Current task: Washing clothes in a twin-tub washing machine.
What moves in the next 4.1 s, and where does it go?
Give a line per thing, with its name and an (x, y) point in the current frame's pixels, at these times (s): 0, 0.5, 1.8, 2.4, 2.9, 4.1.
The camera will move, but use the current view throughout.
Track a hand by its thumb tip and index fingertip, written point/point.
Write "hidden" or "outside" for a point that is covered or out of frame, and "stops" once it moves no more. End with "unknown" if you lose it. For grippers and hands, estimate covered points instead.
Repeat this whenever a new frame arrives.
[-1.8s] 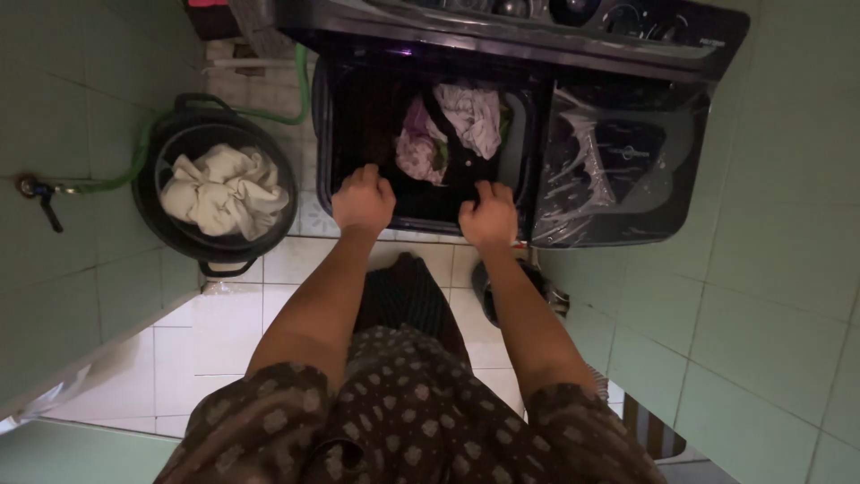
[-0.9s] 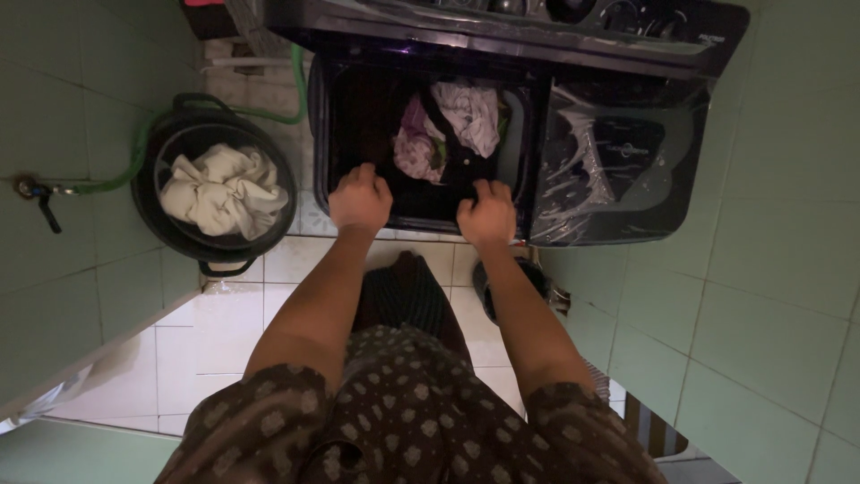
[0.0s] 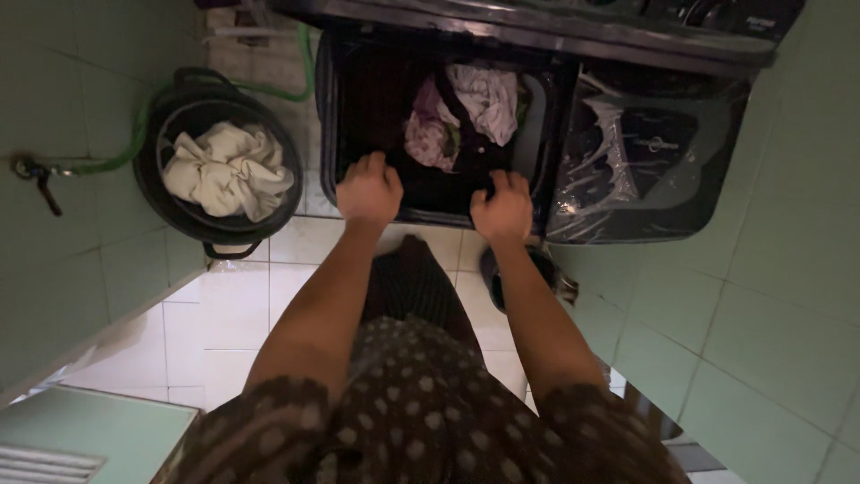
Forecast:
bundle of wet lilac, pink and dark clothes: (460, 116) (460, 116) (426, 130) hidden hidden hidden
right hand: (482, 193)/(493, 174) (477, 190)/(490, 168) (425, 140)/(433, 124) (394, 158)/(389, 134) (422, 173)/(421, 155) (395, 166)/(403, 164)

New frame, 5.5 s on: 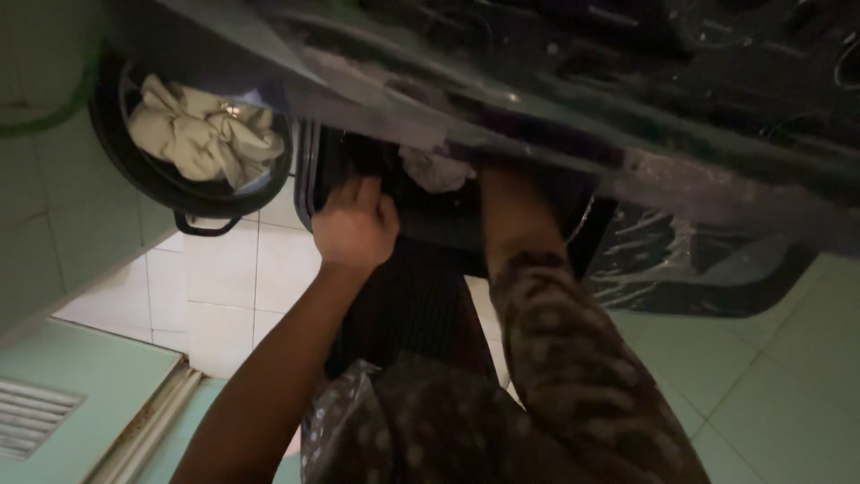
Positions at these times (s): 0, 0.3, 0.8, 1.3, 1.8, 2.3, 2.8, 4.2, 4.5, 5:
bundle of wet lilac, pink and dark clothes: (438, 164) (438, 174) (430, 162) (444, 132) (451, 137) stops
left hand: (384, 198)/(376, 190) (387, 200)/(377, 189) (383, 198)/(376, 188) (385, 200)/(374, 191) (401, 216)/(390, 195) (391, 195)/(385, 184) stops
right hand: (430, 218)/(440, 202) (434, 214)/(444, 195) (403, 131)/(419, 111) (454, 141)/(475, 115) (489, 215)/(506, 202) (490, 218)/(502, 207) (490, 221)/(498, 209) (498, 225)/(503, 223) stops

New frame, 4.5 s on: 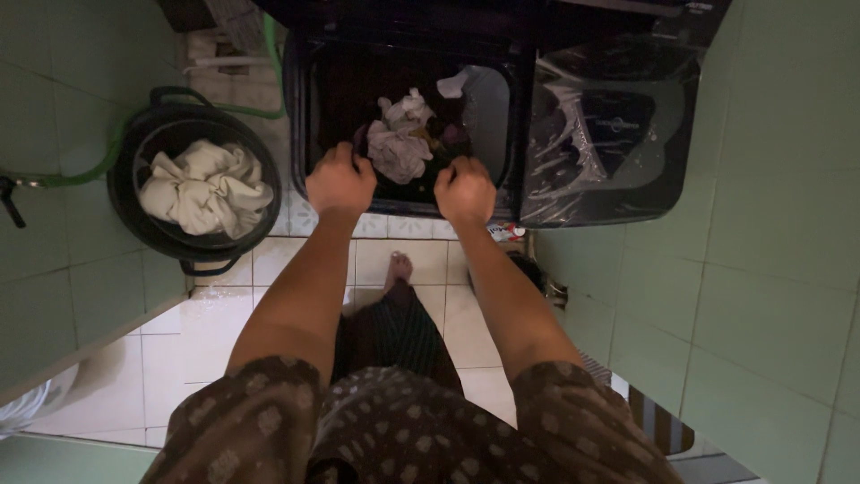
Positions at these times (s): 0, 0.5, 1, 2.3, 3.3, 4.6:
right hand: (450, 168)/(454, 167) (447, 168)/(453, 166) (448, 169)/(451, 168) (449, 169)/(453, 165) (448, 170)/(452, 167) (440, 162)/(449, 143)

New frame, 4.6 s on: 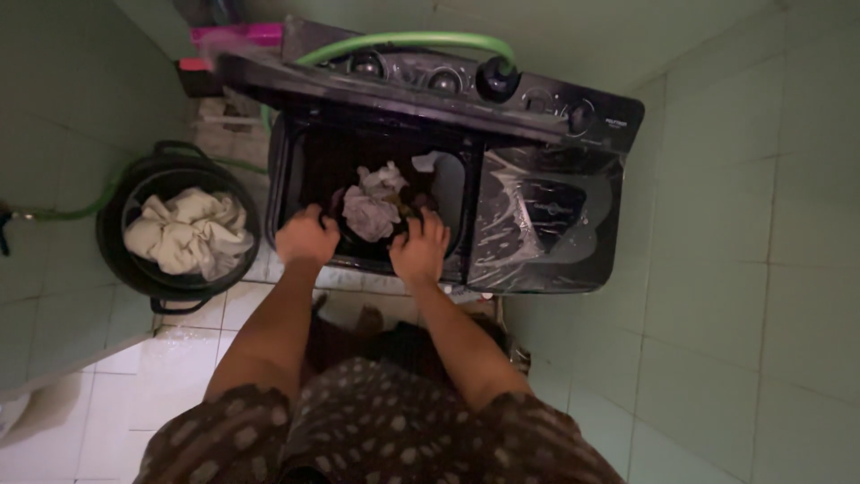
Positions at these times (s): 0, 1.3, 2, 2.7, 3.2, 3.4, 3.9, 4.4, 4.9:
left hand: (328, 218)/(318, 215) (349, 241)/(340, 217) (347, 242)/(339, 234) (347, 241)/(339, 210) (345, 241)/(341, 203) stops
right hand: (402, 234)/(411, 218) (397, 248)/(407, 233) stops

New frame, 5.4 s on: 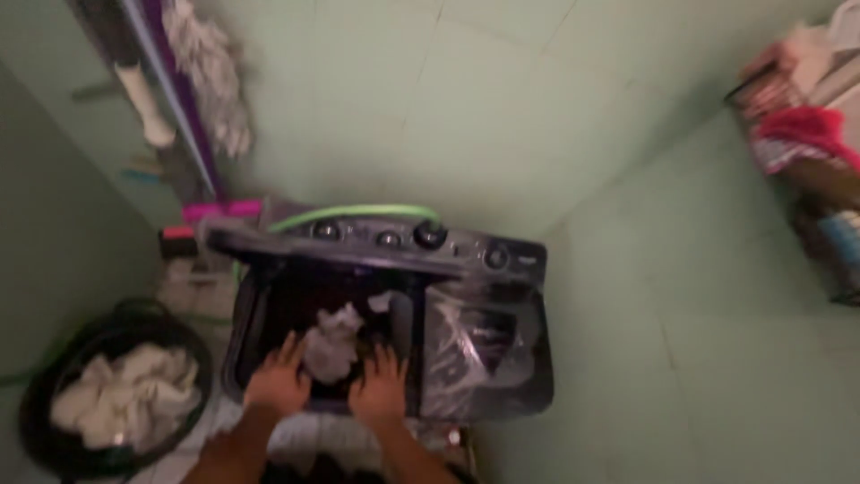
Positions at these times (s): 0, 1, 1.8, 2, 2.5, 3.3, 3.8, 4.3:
left hand: (305, 377)/(303, 337) (304, 379)/(298, 337) (301, 382)/(293, 339) (301, 379)/(294, 340) (306, 376)/(298, 338) (305, 377)/(301, 347) (305, 376)/(301, 348) (302, 384)/(299, 355)

